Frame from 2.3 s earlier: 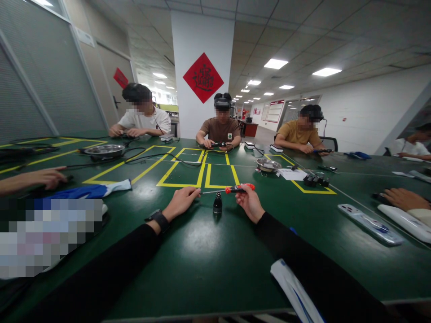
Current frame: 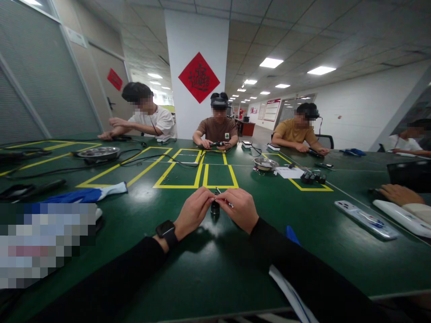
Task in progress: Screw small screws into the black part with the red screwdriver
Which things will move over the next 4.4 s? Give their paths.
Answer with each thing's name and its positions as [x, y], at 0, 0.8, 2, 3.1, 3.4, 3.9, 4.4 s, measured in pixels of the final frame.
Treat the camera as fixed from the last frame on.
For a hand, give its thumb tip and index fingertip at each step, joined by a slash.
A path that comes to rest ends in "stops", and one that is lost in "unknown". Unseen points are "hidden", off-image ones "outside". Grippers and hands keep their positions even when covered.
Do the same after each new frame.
red and black screwdriver: [228, 201] [228, 200] [221, 195] [231, 209] [225, 213] [241, 179] [244, 187]
left hand: [212, 199]/[216, 202] [216, 201]/[211, 191] [217, 210]/[214, 205] [218, 210]/[216, 202] [217, 211]/[218, 196] [218, 211]/[219, 199] [219, 211]/[217, 204]
right hand: [219, 201]/[216, 201] [223, 199]/[223, 199] [216, 207]/[218, 208] [240, 208]/[224, 209] [237, 212]/[229, 209] [234, 187]/[233, 185] [235, 192]/[232, 189]

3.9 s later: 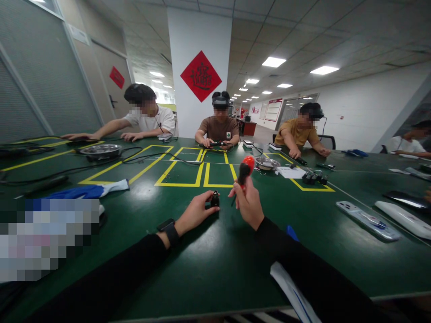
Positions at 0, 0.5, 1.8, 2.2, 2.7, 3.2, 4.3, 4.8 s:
red and black screwdriver: [242, 178] [246, 186] [243, 182] [246, 183] [248, 185] [246, 184] [248, 182] [251, 185]
right hand: [236, 186]/[235, 184] [236, 191]/[234, 188] [236, 191]/[233, 182] [234, 188]/[237, 180] [233, 187]/[239, 186] [231, 189]/[235, 183] [238, 190]/[239, 182] [241, 186]/[245, 179]

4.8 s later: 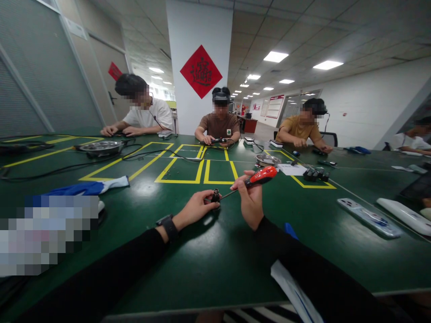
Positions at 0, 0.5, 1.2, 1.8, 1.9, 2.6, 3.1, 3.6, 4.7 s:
right hand: [242, 183]/[246, 175] [236, 186]/[242, 184] [238, 183]/[243, 181] [233, 186]/[237, 181] [232, 187]/[238, 184] [234, 188]/[233, 191] [239, 184]/[236, 189] [240, 183]/[237, 189] [235, 188]/[233, 192]

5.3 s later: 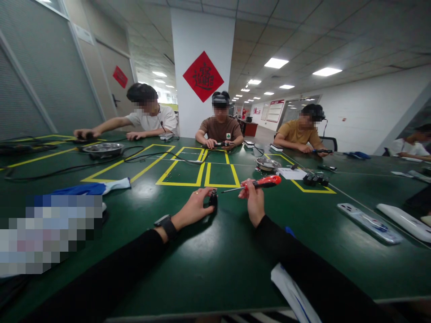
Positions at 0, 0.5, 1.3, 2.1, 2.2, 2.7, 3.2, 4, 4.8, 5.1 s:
red and black screwdriver: [256, 184] [248, 187] [231, 192] [238, 188] [238, 189] [237, 189] [233, 189] [234, 191] [247, 196] [247, 196]
left hand: [216, 207]/[216, 189] [205, 189]/[207, 180] [200, 197]/[195, 196] [205, 200]/[198, 201] [206, 199]/[200, 200] [205, 196]/[202, 196] [200, 188]/[200, 191] [199, 187]/[204, 188] [213, 202]/[215, 207] [213, 203]/[214, 209]
right hand: [250, 180]/[245, 184] [240, 185]/[238, 188] [233, 191]/[234, 190] [243, 187]/[246, 186] [242, 187]/[246, 186] [242, 186]/[245, 187] [235, 193]/[239, 188] [234, 195]/[233, 194] [219, 203]/[217, 201] [219, 204]/[217, 203]

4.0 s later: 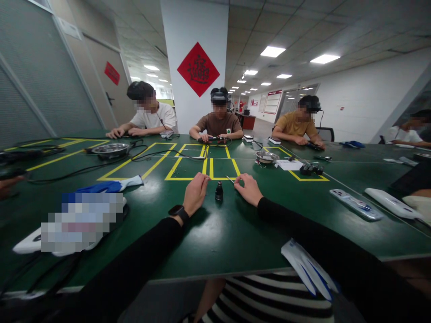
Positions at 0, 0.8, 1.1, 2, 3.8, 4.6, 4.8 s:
red and black screwdriver: [238, 182] [249, 185] [249, 185] [249, 185] [248, 173] [245, 165] [248, 169]
left hand: [208, 180]/[212, 181] [221, 192]/[222, 197] [221, 193]/[221, 198] [222, 196]/[221, 182] unknown
right hand: [238, 185]/[237, 185] [226, 192]/[224, 191] [226, 193]/[224, 193] [226, 193]/[224, 195] [246, 176]/[245, 174] [254, 169]/[253, 165] [254, 168]/[252, 166]

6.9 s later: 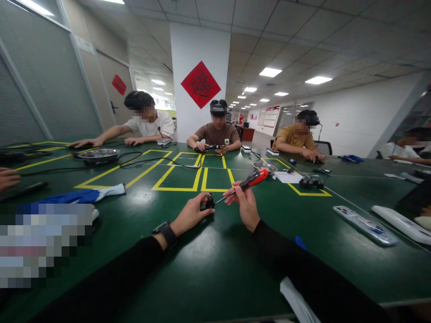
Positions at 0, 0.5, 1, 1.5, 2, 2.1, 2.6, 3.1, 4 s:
red and black screwdriver: [245, 184] [239, 188] [241, 188] [238, 182] [235, 193] [235, 190] [237, 190] [240, 188] [243, 185]
left hand: [214, 211]/[213, 197] [215, 211]/[213, 204] stops
right hand: [239, 187]/[236, 186] [230, 195]/[228, 189] [231, 194]/[230, 188] [230, 190]/[233, 183] [224, 198]/[224, 191] [223, 199]/[225, 192] [227, 197]/[224, 192] [228, 194]/[230, 188] [231, 191]/[233, 186]

